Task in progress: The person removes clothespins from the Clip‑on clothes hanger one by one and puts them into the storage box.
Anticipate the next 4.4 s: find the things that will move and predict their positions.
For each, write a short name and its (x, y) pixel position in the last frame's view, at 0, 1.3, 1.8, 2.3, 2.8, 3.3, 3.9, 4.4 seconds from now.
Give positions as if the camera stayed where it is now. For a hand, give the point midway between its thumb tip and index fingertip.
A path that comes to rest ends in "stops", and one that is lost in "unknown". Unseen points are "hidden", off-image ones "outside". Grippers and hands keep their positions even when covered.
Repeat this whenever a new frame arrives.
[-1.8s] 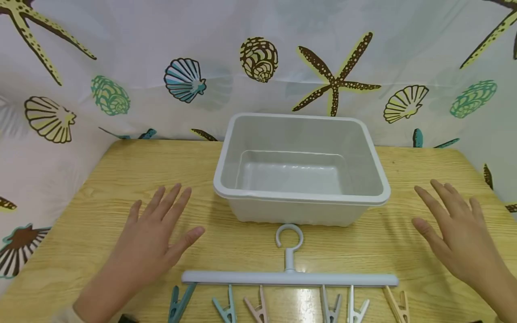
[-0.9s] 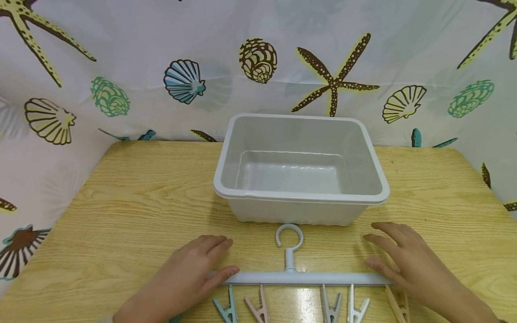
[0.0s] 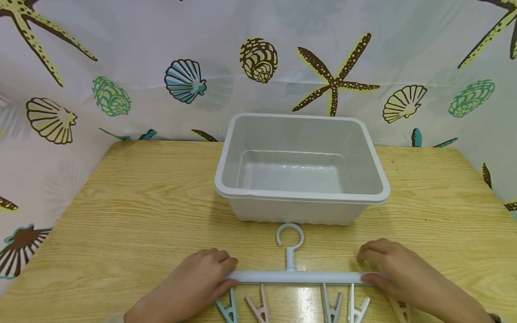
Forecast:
pale blue clip-on clothes hanger: (291, 277) (291, 280) (297, 277) (303, 271) (302, 240) (298, 210) (293, 210) (288, 213)
beige clothespin: (402, 312) hidden hidden hidden (396, 262) (397, 232) (395, 229) (400, 225)
white clothespin: (356, 310) (360, 312) (367, 307) (366, 287) (374, 258) (370, 229) (364, 227) (363, 229)
left hand: (225, 264) (221, 271) (225, 267) (225, 262) (219, 232) (246, 205) (240, 208) (236, 212)
right hand: (335, 260) (340, 273) (352, 269) (360, 266) (370, 243) (371, 214) (363, 207) (368, 204)

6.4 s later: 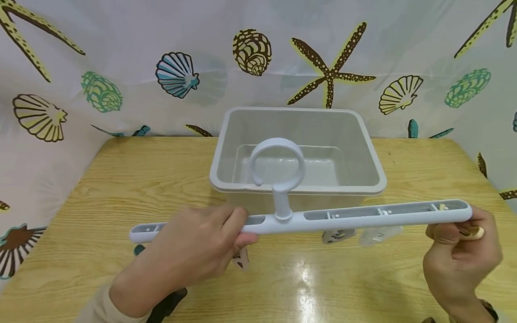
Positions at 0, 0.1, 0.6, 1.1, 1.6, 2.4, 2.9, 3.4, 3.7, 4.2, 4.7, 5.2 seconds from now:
pale blue clip-on clothes hanger: (284, 222) (286, 223) (269, 211) (268, 213) (271, 208) (281, 198) (278, 200) (272, 200) (271, 202) (272, 207) (276, 209) (279, 211)
beige clothespin: (471, 233) (475, 231) (424, 213) (443, 229) (436, 229) (432, 222) (438, 218) (441, 218) (453, 214) (456, 198) (447, 188) (424, 183)
white clothespin: (380, 235) (382, 235) (349, 223) (361, 232) (360, 225) (371, 212) (363, 214) (357, 214) (354, 215) (351, 222) (352, 225) (354, 229)
left hand: (232, 226) (233, 229) (217, 217) (216, 219) (219, 212) (229, 207) (225, 207) (220, 208) (219, 208) (222, 212) (225, 212) (230, 213)
right hand: (410, 205) (417, 203) (380, 212) (396, 205) (388, 208) (393, 208) (395, 204) (396, 203) (406, 201) (408, 187) (402, 180) (385, 175)

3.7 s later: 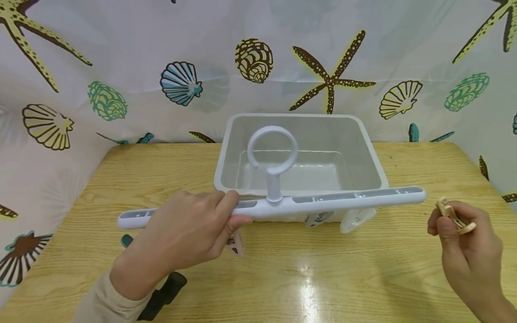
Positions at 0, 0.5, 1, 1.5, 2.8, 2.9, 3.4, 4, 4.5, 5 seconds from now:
pale blue clip-on clothes hanger: (275, 206) (276, 211) (280, 213) (283, 216) (287, 221) stops
beige clothespin: (456, 217) (457, 201) (448, 191) (426, 187) (381, 176) (379, 172) (367, 172) (358, 174) (355, 175) (350, 175)
white clothespin: (357, 219) (355, 226) (356, 228) (358, 233) (359, 238) (358, 238) (359, 240) (357, 243) stops
left hand: (224, 213) (227, 217) (230, 217) (234, 218) (238, 221) stops
right hand: (408, 205) (410, 191) (404, 184) (387, 179) (355, 176) (354, 173) (344, 173) (336, 175) (331, 175) (327, 175)

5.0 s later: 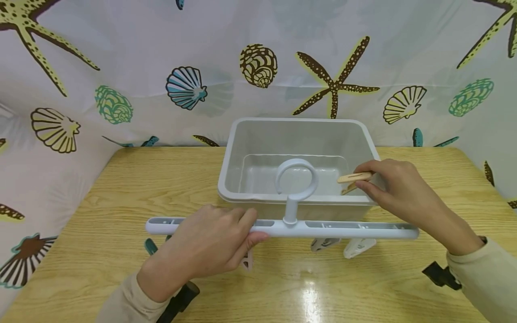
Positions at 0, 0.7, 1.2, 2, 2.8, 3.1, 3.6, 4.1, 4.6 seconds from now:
pale blue clip-on clothes hanger: (291, 228) (291, 224) (292, 223) (292, 220) (289, 220) (294, 224) (287, 218) (286, 223) (294, 227)
white clothespin: (359, 247) (363, 239) (367, 239) (358, 237) (365, 240) (372, 233) (379, 229) (382, 234) (401, 232)
right hand: (331, 179) (376, 166) (375, 214) (334, 227) (330, 232) (331, 229) (352, 229) (357, 234) (360, 225)

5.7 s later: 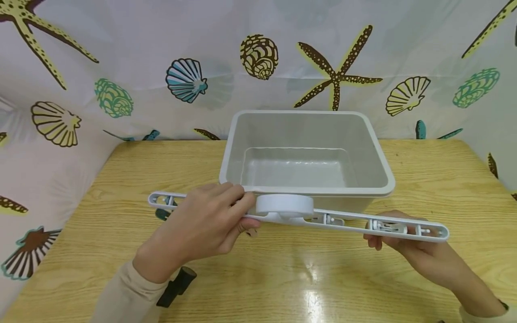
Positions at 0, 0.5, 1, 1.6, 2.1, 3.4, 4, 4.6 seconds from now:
pale blue clip-on clothes hanger: (289, 217) (289, 218) (284, 215) (286, 218) (286, 217) (288, 212) (292, 212) (295, 207)
white clothespin: (390, 228) (393, 232) (393, 239) (384, 243) (392, 245) (401, 220) (402, 218) (397, 232)
left hand: (240, 210) (241, 210) (239, 211) (240, 215) (236, 217) (240, 217) (246, 219) (244, 211)
right hand: (348, 227) (349, 222) (362, 234) (351, 237) (365, 236) (358, 216) (363, 211) (358, 222)

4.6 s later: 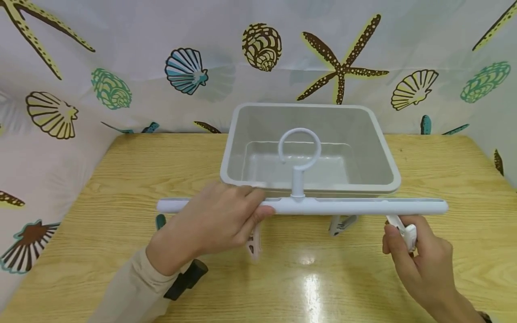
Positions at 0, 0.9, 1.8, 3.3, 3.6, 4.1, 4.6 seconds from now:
pale blue clip-on clothes hanger: (298, 205) (295, 197) (289, 201) (290, 211) stops
white clothespin: (403, 231) (402, 240) (437, 199) (395, 161) (387, 156) (373, 157) (355, 156)
right hand: (363, 220) (368, 232) (401, 195) (364, 162) (358, 159) (344, 159) (327, 158)

